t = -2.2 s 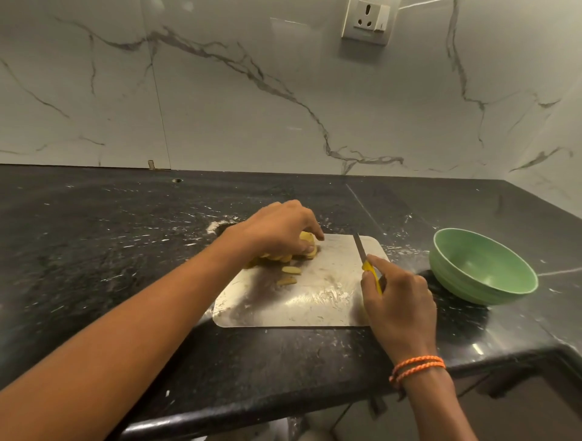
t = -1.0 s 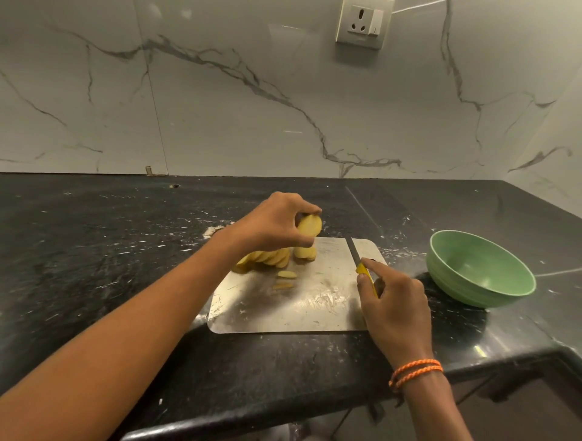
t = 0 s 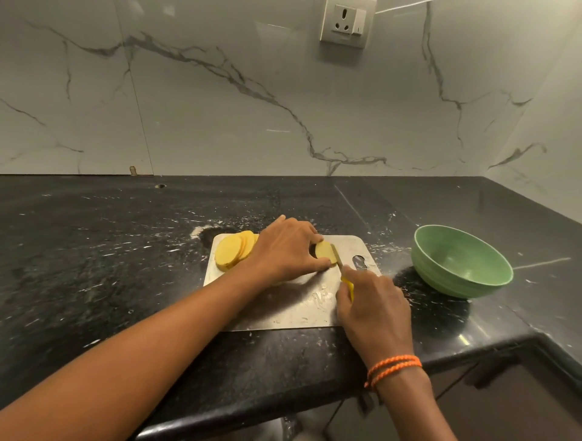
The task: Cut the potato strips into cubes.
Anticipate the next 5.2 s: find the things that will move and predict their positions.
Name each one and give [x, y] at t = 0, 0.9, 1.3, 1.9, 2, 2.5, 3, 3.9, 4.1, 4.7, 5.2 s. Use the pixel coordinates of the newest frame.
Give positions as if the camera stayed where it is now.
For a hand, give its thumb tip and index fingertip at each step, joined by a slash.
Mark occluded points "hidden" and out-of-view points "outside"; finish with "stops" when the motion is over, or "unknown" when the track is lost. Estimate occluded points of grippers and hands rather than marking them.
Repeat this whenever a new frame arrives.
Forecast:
yellow-handled knife: [343, 273] [336, 277] [333, 258] [340, 286] [336, 267] [317, 257] [320, 255] [335, 249] [340, 251] [328, 258] [326, 260]
potato slice: [326, 253] [320, 246] [320, 247] [321, 247] [321, 247] [318, 243] [319, 245] stops
left hand: [335, 257]/[321, 233] [326, 250]/[305, 233] [324, 252]/[312, 230] [320, 247]/[310, 232] [317, 244]/[309, 228] [309, 237]/[305, 233] [309, 240]/[308, 228] [314, 241]/[310, 243] [306, 240]/[305, 239] [312, 238]/[310, 235] [317, 241]/[314, 235]
right hand: [341, 279]/[340, 268] [334, 289]/[331, 272] [333, 264]/[333, 254] [339, 296]/[337, 272] [337, 277]/[337, 259] [314, 260]/[313, 253] [323, 259]/[321, 245] [340, 251]/[333, 243] [340, 255]/[338, 240] [328, 263]/[325, 248] [327, 263]/[323, 247]

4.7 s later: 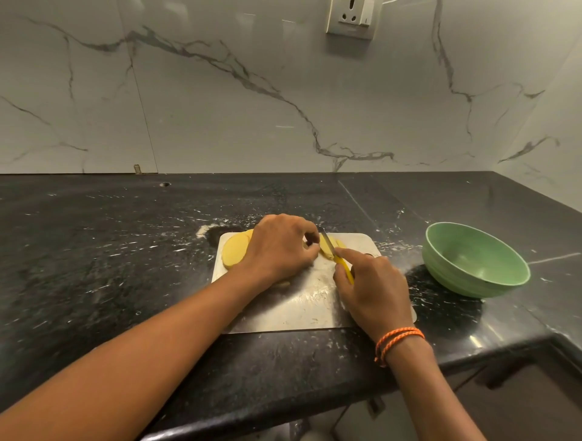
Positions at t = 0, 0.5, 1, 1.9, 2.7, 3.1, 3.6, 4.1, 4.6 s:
yellow-handled knife: [337, 257] [335, 260] [335, 257] [356, 284] [368, 251] [368, 252] [367, 254] [363, 259] [358, 260]
potato slice: [330, 246] [330, 247] [330, 247] [334, 249] [333, 251] [334, 248] [342, 252] [338, 248] [335, 247]
left hand: [321, 237]/[318, 234] [325, 240]/[323, 233] [325, 238]/[323, 235] [320, 234]/[317, 232] [325, 248]/[337, 231] [327, 244]/[333, 237] [335, 254]/[343, 240] [332, 244]/[321, 227] [319, 243]/[320, 225]
right hand: [337, 262]/[334, 247] [336, 262]/[331, 246] [336, 260]/[331, 241] [360, 294]/[356, 269] [369, 256]/[367, 239] [369, 257]/[368, 242] [368, 259]/[370, 246] [363, 261]/[363, 247] [357, 262]/[358, 245]

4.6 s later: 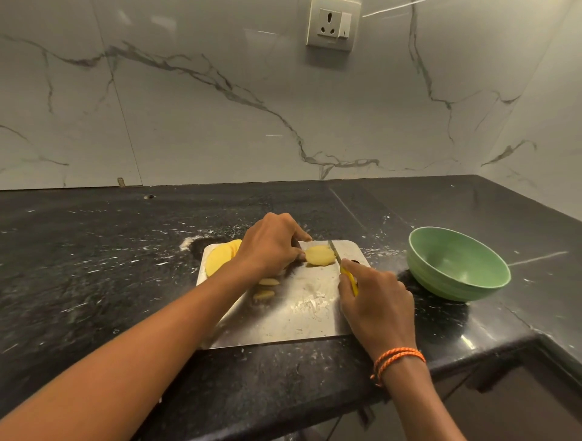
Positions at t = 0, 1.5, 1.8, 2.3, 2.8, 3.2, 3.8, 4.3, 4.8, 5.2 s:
yellow-handled knife: [342, 267] [346, 268] [326, 266] [339, 295] [318, 262] [330, 260] [318, 266] [328, 294] [314, 263] [313, 269]
left hand: [304, 252]/[305, 233] [322, 253]/[312, 233] [321, 251]/[310, 236] [319, 248]/[307, 240] [309, 249]/[302, 236] [315, 251]/[310, 233] [311, 242]/[304, 235] [314, 249]/[301, 234] [292, 235]/[290, 234] [306, 253]/[297, 243]
right hand: [341, 270]/[342, 252] [347, 282]/[347, 262] [328, 272]/[327, 264] [338, 308]/[340, 295] [319, 268]/[316, 259] [331, 267]/[331, 259] [317, 272]/[317, 262] [328, 309]/[328, 292] [314, 271]/[313, 262] [313, 275]/[310, 267]

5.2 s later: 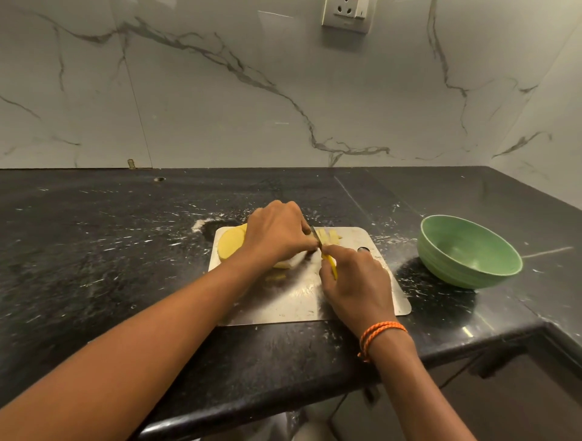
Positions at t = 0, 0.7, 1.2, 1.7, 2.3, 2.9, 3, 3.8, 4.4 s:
yellow-handled knife: [325, 253] [358, 241] [343, 271] [356, 266] [351, 251] [352, 251] [353, 251] [334, 255] [346, 282]
potato slice: [326, 239] [328, 241] [321, 271] [303, 285] stops
potato slice: hidden hidden [292, 239] [294, 239] [291, 231] [288, 219] [293, 215] [318, 241] [320, 241]
left hand: [317, 238]/[307, 228] [312, 231]/[313, 230] [290, 246]/[302, 233] [296, 249]/[304, 231] [301, 238]/[304, 226] [308, 219]/[306, 222] [312, 215]/[312, 217] [326, 246]/[313, 228] [326, 244]/[314, 227]
right hand: [325, 259]/[322, 251] [360, 245]/[359, 234] [358, 283]/[345, 260] [363, 273]/[358, 256] [355, 256]/[356, 243] [357, 256]/[359, 242] [359, 255]/[359, 242] [335, 260]/[334, 255] [344, 298]/[344, 276]

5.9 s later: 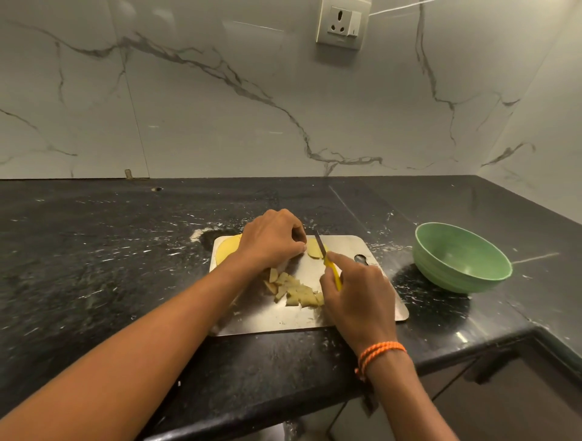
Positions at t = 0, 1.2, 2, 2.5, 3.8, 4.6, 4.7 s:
yellow-handled knife: [327, 260] [358, 281] [342, 267] [338, 265] [341, 265] [343, 282] [345, 286]
left hand: [305, 241]/[301, 239] [310, 230]/[316, 229] [296, 233]/[302, 228] [305, 237]/[307, 232] [303, 237]/[309, 228] [318, 238]/[305, 234] [317, 237]/[304, 233]
right hand: [326, 268]/[325, 255] [359, 291]/[358, 268] [342, 272]/[342, 267] [337, 270]/[337, 261] [342, 268]/[342, 266] [343, 293]/[343, 279] [346, 298]/[344, 276]

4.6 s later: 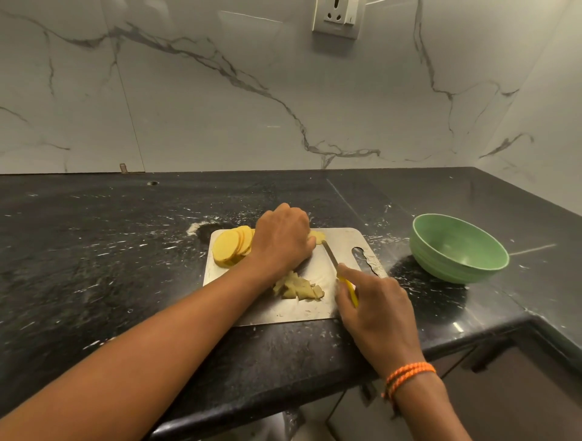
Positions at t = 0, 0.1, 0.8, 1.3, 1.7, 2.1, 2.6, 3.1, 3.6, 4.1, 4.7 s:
yellow-handled knife: [340, 274] [343, 278] [337, 278] [315, 251] [333, 274] [336, 248] [327, 253] [357, 250] [337, 257] [339, 250] [340, 275]
potato slice: [316, 237] [317, 237] [319, 237] [317, 236] [314, 236] [308, 237] [300, 252] [296, 267] stops
potato slice: hidden hidden hidden hidden hidden [285, 244] [282, 246] [305, 231] [315, 243] stops
left hand: [316, 230]/[303, 227] [315, 230]/[302, 225] [312, 229]/[300, 228] [302, 229]/[299, 226] [302, 226]/[298, 224] [287, 225]/[299, 227] [284, 244]/[286, 236] [298, 218]/[312, 217] [316, 243]/[314, 226] [314, 238]/[308, 227] [317, 238]/[302, 231]
right hand: [341, 284]/[340, 271] [344, 289]/[341, 268] [336, 287]/[336, 268] [315, 255]/[313, 251] [335, 284]/[331, 261] [340, 251]/[334, 236] [334, 260]/[327, 242] [365, 256]/[364, 241] [338, 263]/[338, 245] [339, 257]/[339, 244] [339, 284]/[338, 269]

